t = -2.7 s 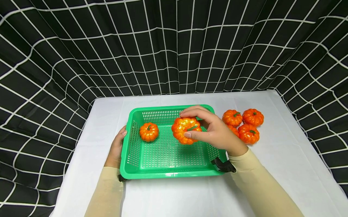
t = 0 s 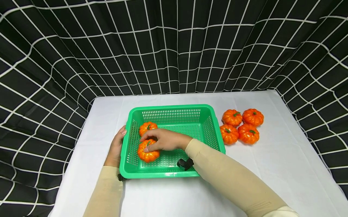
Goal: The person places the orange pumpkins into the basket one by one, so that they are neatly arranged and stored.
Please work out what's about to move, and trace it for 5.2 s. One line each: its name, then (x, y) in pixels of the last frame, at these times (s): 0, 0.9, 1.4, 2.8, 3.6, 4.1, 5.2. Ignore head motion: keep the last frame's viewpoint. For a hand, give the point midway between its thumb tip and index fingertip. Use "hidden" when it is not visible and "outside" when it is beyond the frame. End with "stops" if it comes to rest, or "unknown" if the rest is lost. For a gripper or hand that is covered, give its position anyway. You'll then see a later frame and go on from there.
small orange pumpkin: (148, 151) (152, 158) (147, 158) stops
right hand: (146, 147) (150, 156) (148, 156) (148, 136) (153, 121) (154, 119) (159, 115)

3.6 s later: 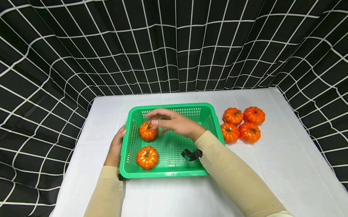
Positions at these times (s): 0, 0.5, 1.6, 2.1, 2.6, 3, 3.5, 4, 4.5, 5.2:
right hand: (152, 120) (153, 118) (158, 114) (159, 114) (163, 114) (169, 114) (176, 110) (182, 107) (196, 106) (205, 103)

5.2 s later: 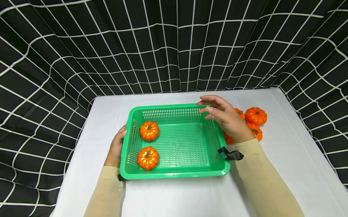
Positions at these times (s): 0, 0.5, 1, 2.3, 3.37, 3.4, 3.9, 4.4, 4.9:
right hand: (207, 103) (219, 101) (232, 100) (265, 97) (268, 104) (267, 105) (260, 109) (261, 108) (265, 108)

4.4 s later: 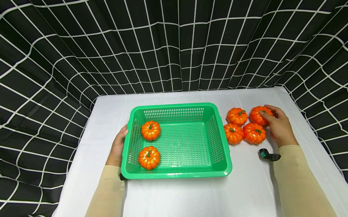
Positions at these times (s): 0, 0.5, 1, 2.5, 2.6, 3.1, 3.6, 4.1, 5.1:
small orange pumpkin: (262, 116) (265, 115) (264, 111) (246, 107) (244, 107) (235, 109) (225, 110) (215, 111) (193, 114)
right hand: (265, 108) (268, 107) (267, 102) (249, 97) (248, 98) (238, 99) (228, 100) (218, 102) (195, 106)

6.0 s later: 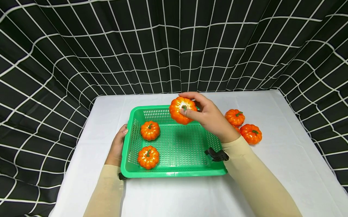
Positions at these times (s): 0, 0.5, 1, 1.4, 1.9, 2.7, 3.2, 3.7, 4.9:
small orange pumpkin: (183, 110) (176, 108) (171, 116) (169, 121) (169, 126) (169, 130) stops
right hand: (183, 103) (177, 100) (170, 109) (168, 115) (167, 121) (167, 125) (169, 126) (170, 127) (170, 122)

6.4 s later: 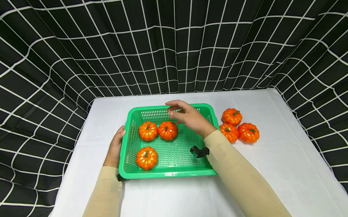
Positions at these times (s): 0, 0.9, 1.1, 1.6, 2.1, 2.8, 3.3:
right hand: (171, 108) (184, 99) (188, 98) (197, 99) (206, 99) (223, 98) (240, 101)

